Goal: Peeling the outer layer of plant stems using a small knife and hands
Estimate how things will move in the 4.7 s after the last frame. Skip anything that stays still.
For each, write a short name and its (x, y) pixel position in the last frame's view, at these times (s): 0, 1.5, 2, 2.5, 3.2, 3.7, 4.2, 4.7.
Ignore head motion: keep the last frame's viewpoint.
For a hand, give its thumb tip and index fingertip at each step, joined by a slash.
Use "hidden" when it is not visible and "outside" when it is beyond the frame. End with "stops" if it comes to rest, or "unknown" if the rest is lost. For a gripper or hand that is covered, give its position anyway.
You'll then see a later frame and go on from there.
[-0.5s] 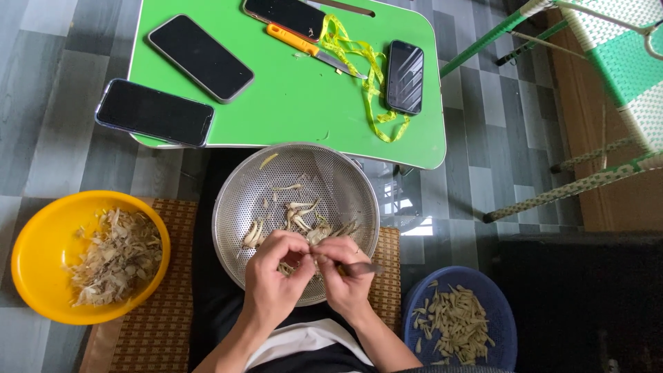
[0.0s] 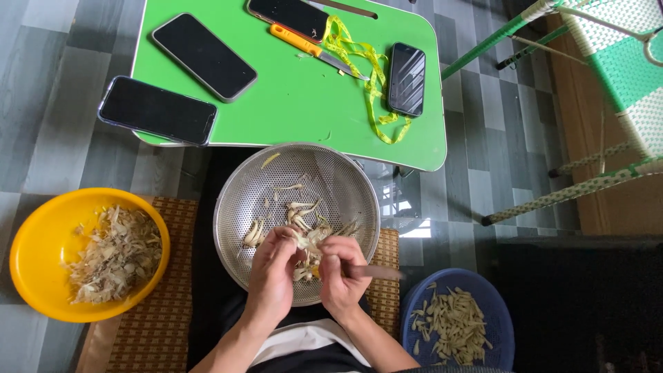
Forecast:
small knife with orange handle: (357, 271) (348, 239) (342, 241) (338, 245) (297, 256) (299, 254) (320, 215) (299, 265)
pale plant stem piece: (300, 240) (304, 242) (309, 250) (308, 256) (289, 243) (290, 243) (285, 247) (291, 255)
left hand: (296, 242)/(300, 242) (299, 249)/(294, 248) (314, 250)/(308, 239) (307, 252)/(301, 255) (289, 253)/(283, 243) (293, 254)/(287, 244) (298, 257)/(292, 247) (302, 264)/(296, 253)
right hand: (334, 252)/(325, 251) (332, 232)/(320, 240) (322, 243)/(322, 257) (321, 253)/(321, 266) (313, 268)/(304, 236) (314, 266)/(304, 240) (331, 243)/(320, 224) (318, 276)/(300, 249)

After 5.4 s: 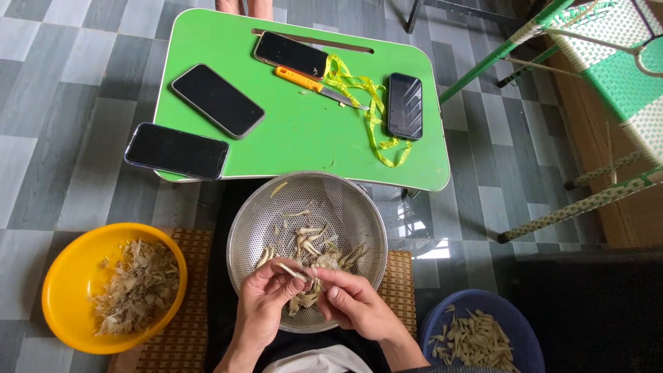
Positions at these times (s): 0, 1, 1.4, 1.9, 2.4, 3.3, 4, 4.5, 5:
small knife with orange handle: (306, 274) (306, 280) (309, 277) (319, 268) (305, 274) (304, 274) (309, 285) (308, 289) (330, 248)
pale plant stem piece: (292, 271) (293, 272) (297, 272) (295, 268) (298, 270) (297, 270) (299, 277) (304, 274) (308, 272)
left hand: (304, 282)/(301, 269) (302, 285)/(301, 266) (302, 285)/(297, 273) (300, 281)/(301, 265) (304, 283)/(300, 262) (300, 279)/(297, 265) (303, 285)/(302, 285) unknown
right hand: (331, 292)/(309, 270) (329, 296)/(309, 271) (332, 297)/(309, 271) (336, 287)/(318, 259) (327, 292)/(306, 267) (324, 295)/(304, 267) (328, 295)/(309, 277) (326, 298)/(318, 289) (338, 272)/(343, 270)

